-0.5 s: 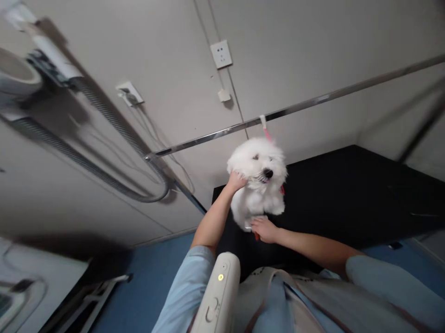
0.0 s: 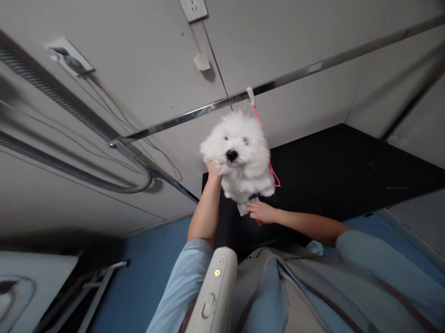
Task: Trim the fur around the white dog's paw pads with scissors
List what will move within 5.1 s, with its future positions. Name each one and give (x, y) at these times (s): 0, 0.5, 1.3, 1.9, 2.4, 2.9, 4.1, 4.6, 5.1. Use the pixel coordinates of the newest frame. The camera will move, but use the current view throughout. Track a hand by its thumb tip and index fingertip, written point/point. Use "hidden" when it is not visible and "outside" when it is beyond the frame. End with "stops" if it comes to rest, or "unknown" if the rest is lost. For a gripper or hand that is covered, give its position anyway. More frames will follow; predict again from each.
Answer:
white fluffy dog: (239, 166) (232, 161) (254, 166) (265, 170) (269, 164) (255, 166) (256, 167) (254, 168) (258, 165)
slicker brush with orange handle: (249, 210) (262, 213) (249, 188) (263, 203) (305, 152) (300, 156) (250, 207) (265, 161) (259, 180)
right hand: (253, 213)/(251, 214) (265, 225)/(264, 226) (240, 191)/(237, 187) (261, 191)/(262, 194) (303, 152)/(308, 158) (291, 153)/(291, 158) (247, 201)/(250, 201) (252, 188)/(255, 185) (252, 198)/(255, 198)

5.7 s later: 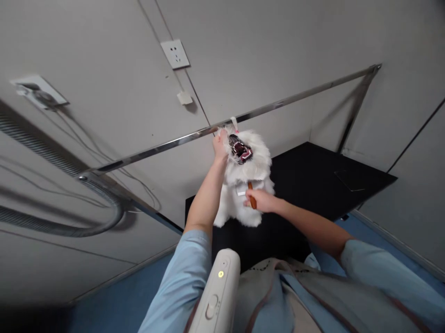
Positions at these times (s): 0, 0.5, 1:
slicker brush with orange handle: (249, 192) (247, 199) (249, 211)
left hand: (224, 127)/(224, 140) (224, 131)/(224, 142) (237, 126)/(236, 139)
right hand: (244, 205)/(247, 205) (243, 220)/(245, 220) (237, 223)/(240, 223)

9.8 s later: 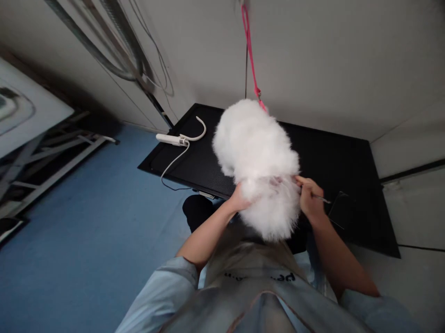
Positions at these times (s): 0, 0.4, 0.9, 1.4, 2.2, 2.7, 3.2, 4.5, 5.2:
white fluffy dog: (256, 162) (254, 164) (250, 166) (250, 165) (253, 160) (251, 161) (248, 166) (249, 164) (249, 168)
slim metal scissors: (316, 195) (267, 199) (252, 219) (242, 220) hidden hidden hidden hidden hidden
left hand: (263, 196)/(269, 186) (252, 193)/(255, 184) (242, 196)/(241, 193) unknown
right hand: (306, 183)/(292, 177) (259, 195)/(261, 185) (245, 212)/(249, 194) (238, 206)/(235, 205) (249, 197)/(243, 191) (245, 200)/(246, 200) (252, 201)/(249, 204) (249, 209)/(247, 211) (251, 212)/(248, 214)

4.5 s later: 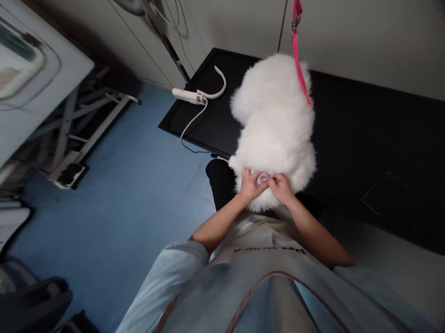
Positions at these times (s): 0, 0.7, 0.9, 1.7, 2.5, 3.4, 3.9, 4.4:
slim metal scissors: hidden hidden hidden (291, 154) (293, 200) (282, 193) (282, 195) hidden
left hand: (270, 183)/(262, 177) (270, 180)/(265, 173) (274, 180)/(270, 167) (275, 170)/(274, 162) (281, 177)/(274, 167) (279, 176)/(270, 172) stops
right hand: (269, 179)/(265, 181) (271, 182)/(268, 184) (267, 169)/(264, 170) (273, 159)/(276, 167) (289, 210)/(285, 189) (279, 208)/(276, 194) (277, 208)/(276, 191) unknown

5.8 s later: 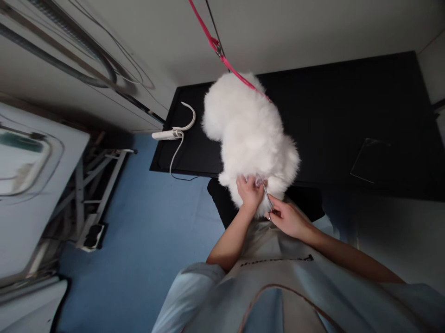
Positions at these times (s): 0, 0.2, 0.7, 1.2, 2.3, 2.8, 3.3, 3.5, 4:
slim metal scissors: (268, 201) (269, 203) (270, 203) (276, 194) (269, 202) stops
right hand: (267, 214)/(263, 197) (268, 216)/(264, 199) (274, 215)/(267, 196) (284, 207)/(278, 190) (267, 210)/(262, 206) unknown

